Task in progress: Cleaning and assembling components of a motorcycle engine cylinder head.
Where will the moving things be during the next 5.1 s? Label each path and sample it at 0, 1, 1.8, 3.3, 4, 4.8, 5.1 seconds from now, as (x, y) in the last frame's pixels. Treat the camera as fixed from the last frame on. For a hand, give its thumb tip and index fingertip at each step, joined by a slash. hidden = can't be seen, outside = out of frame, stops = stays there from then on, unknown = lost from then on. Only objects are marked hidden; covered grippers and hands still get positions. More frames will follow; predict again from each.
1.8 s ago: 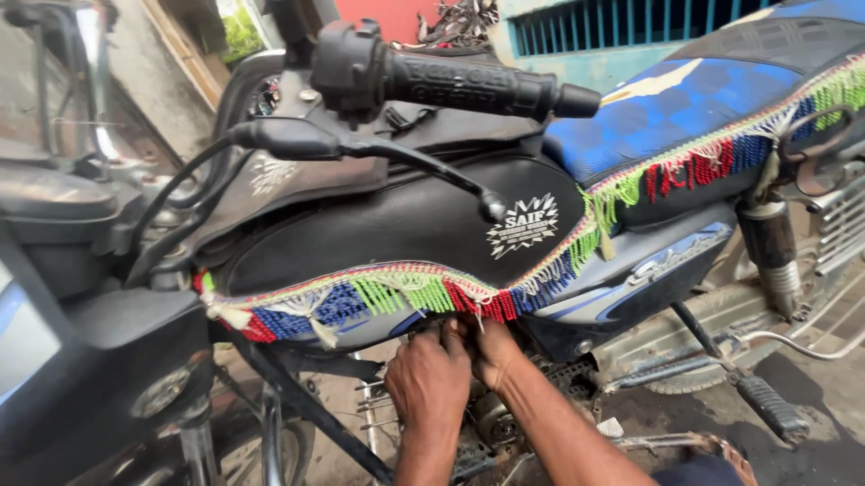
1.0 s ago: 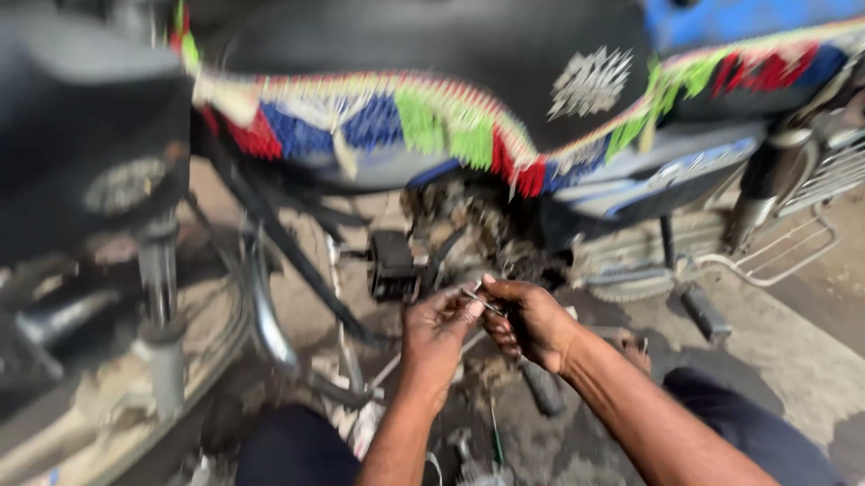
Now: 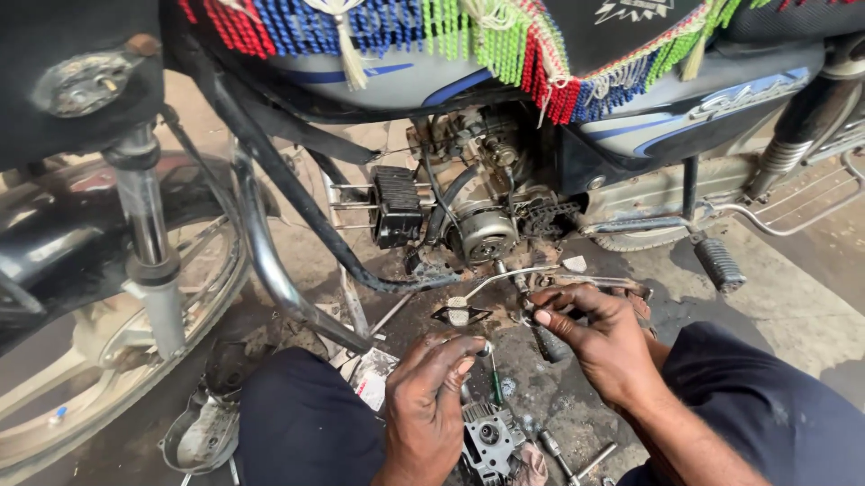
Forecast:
steel engine valve: (530, 317) (513, 319) (510, 324) (516, 324) hidden hidden hidden
steel engine valve: (488, 354) hidden (476, 335) (479, 333) (482, 360) (485, 382) (499, 379)
left hand: (462, 361)/(478, 341) (453, 330)/(466, 334) (497, 341)/(494, 342) (504, 336)/(503, 336) (495, 357)/(513, 365) (492, 398)/(492, 387) (499, 395)/(493, 395)
right hand: (539, 319)/(535, 304) (530, 328)/(529, 311) (523, 338)/(520, 321) (532, 327)/(531, 316) (669, 347)/(660, 332) (537, 404)/(532, 390) (552, 477)/(555, 461)

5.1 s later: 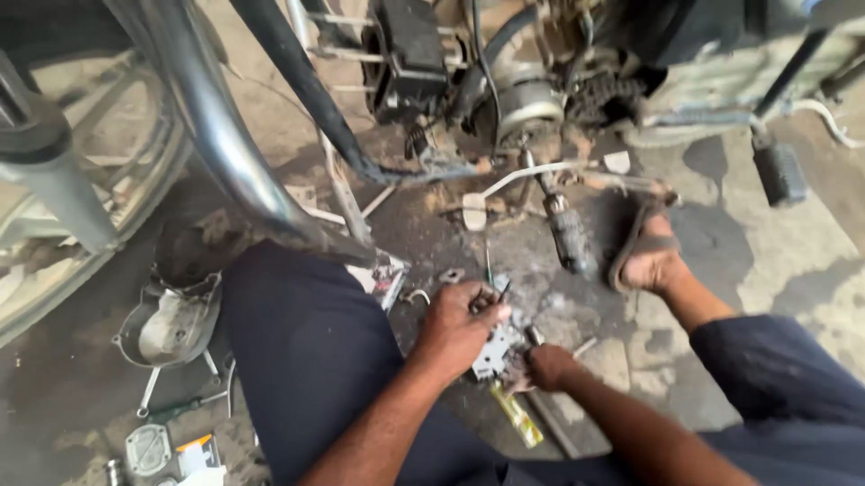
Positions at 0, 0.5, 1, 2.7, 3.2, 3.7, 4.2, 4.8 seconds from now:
steel engine valve: (503, 292) (523, 334) (548, 387) hidden hidden (546, 248) (677, 441) (654, 443)
dirty pinkish rag: (520, 377) (553, 352) (579, 374) (471, 346) (460, 355) outside outside outside
left hand: (500, 310)/(493, 309) (535, 346)/(539, 344) (527, 353)/(544, 350) (491, 278)/(493, 294) (482, 275)/(483, 294) (534, 258)/(543, 296) (672, 467)/(606, 458) (653, 471)/(612, 460)
right hand: (518, 376)/(521, 363) (550, 344)/(546, 344) (578, 324)/(554, 299) (595, 466)/outside unknown

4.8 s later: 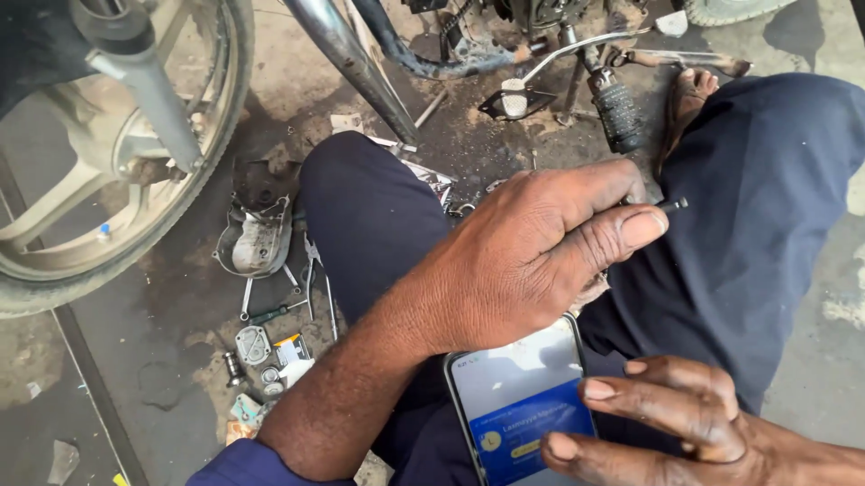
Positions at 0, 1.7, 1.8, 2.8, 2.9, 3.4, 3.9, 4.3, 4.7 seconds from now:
steel engine valve: (672, 205) (491, 134) (481, 146) hidden hidden hidden hidden hidden hidden
dirty pinkish rag: (592, 289) (496, 216) (495, 215) hidden hidden hidden (448, 235) (494, 258) (504, 254)
left hand: (666, 219)/(632, 242) (507, 147)/(525, 138) (504, 158)/(521, 149) (542, 150)/(542, 163) (549, 146)/(543, 161) (516, 127)/(509, 149) (460, 138)/(450, 141) (514, 173)/(522, 169) (523, 168)/(530, 172)

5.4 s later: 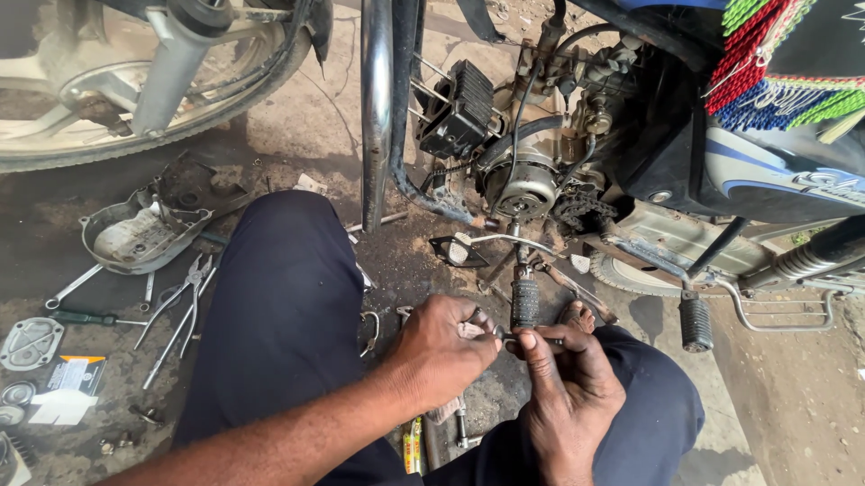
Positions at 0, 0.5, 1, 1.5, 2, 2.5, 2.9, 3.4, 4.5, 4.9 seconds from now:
steel engine valve: (514, 339) (517, 337) hidden hidden hidden hidden (486, 355) (514, 298) (521, 370) (511, 323)
steel engine valve: hidden hidden hidden (471, 304) (482, 296) (494, 286) (498, 287) hidden hidden hidden
dirty pinkish rag: (454, 385) (474, 338) (464, 345) (520, 324) (491, 382) (558, 329) (511, 337) (447, 347) (491, 337) (478, 313)
left hand: (493, 347)/(486, 349) (502, 349)/(489, 348) (462, 284)/(491, 288) (483, 273)/(497, 275) (522, 354)/(527, 350) (491, 286)/(492, 288) (490, 287)/(490, 281) (477, 278)/(469, 279) (515, 355)/(530, 324) (495, 328)/(494, 310)
right hand: (529, 340)/(540, 333) (540, 332)/(546, 330) (504, 340)/(502, 314) (538, 324)/(532, 304) (490, 341)/(490, 313) (584, 322)/(594, 307) (525, 317)/(472, 313) (543, 318)/(543, 305) (534, 332)/(531, 320) (537, 328)/(522, 319)

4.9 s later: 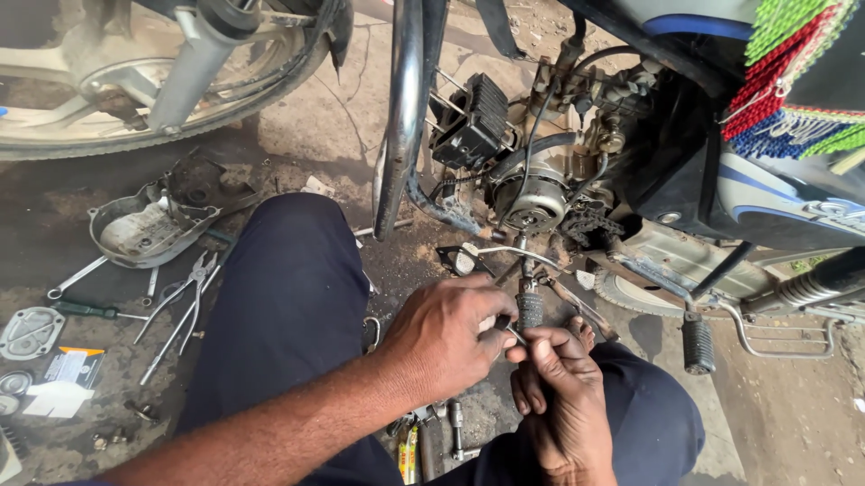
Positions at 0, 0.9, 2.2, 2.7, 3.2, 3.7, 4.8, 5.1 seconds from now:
steel engine valve: hidden hidden (506, 297) (517, 305) (521, 311) (524, 316) (575, 77) (563, 77)
dirty pinkish rag: (487, 325) (447, 322) hidden hidden (452, 387) (497, 356) (499, 100) (506, 93)
left hand: (503, 341)/(502, 323) (469, 273)/(473, 292) (491, 290)/(484, 293) (498, 283)/(486, 287) (481, 301)/(481, 326) (496, 291)/(497, 322) outside/(540, 43) (589, 2)/(519, 47)
right hand: (543, 342)/(529, 333) (526, 357)/(515, 356) (506, 340)/(498, 358) (507, 349)/(477, 371) (473, 375)/(481, 376) (506, 370)/(517, 372) (674, 117)/(676, 116) (670, 124)/(670, 114)

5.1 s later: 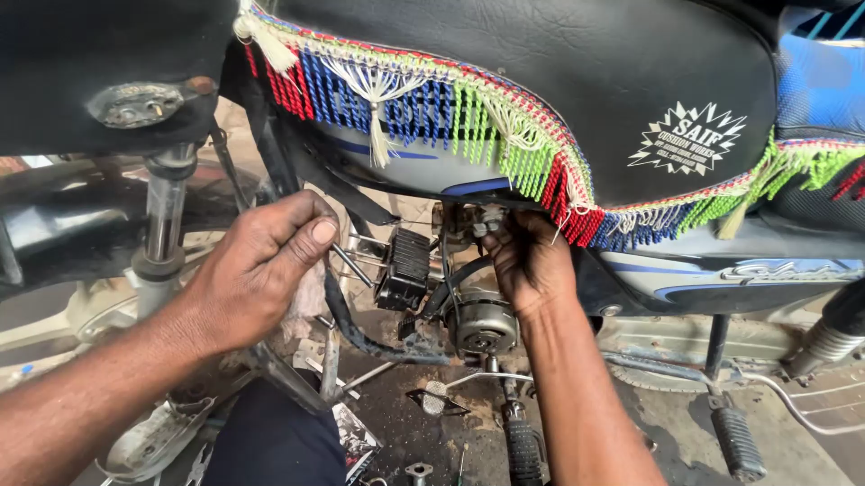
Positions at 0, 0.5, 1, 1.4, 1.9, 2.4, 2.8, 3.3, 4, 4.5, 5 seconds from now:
steel engine valve: hidden hidden (343, 237) hidden hidden hidden hidden hidden hidden (423, 419) (490, 390)
steel engine valve: (351, 265) (346, 273) (342, 261) (330, 249) hidden hidden hidden hidden (415, 356) (406, 392) (419, 386)
dirty pinkish rag: (307, 297) (301, 298) (299, 294) (292, 287) (354, 336) (398, 370) (412, 399) (406, 385) (411, 391) (383, 454) (386, 441)
left hand: (332, 224)/(317, 253) (329, 232)/(320, 254) (319, 225)/(312, 252) (304, 212)/(300, 237) (347, 254)/(336, 261) (367, 311)/(387, 322) (373, 308)/(400, 322) (387, 315)/(398, 324) (387, 336)/(397, 356) (393, 367)/(397, 374) (403, 364)/(411, 371)
right hand: (523, 213)/(519, 206) (511, 216)/(516, 207) (506, 216)/(513, 207) (504, 208)/(505, 197) (503, 238)/(492, 243) (417, 401)/(399, 391) (411, 419)/(408, 416) (434, 391)/(418, 416) (408, 419)/(415, 429) (438, 430)/(431, 413) (505, 365)/(490, 355)

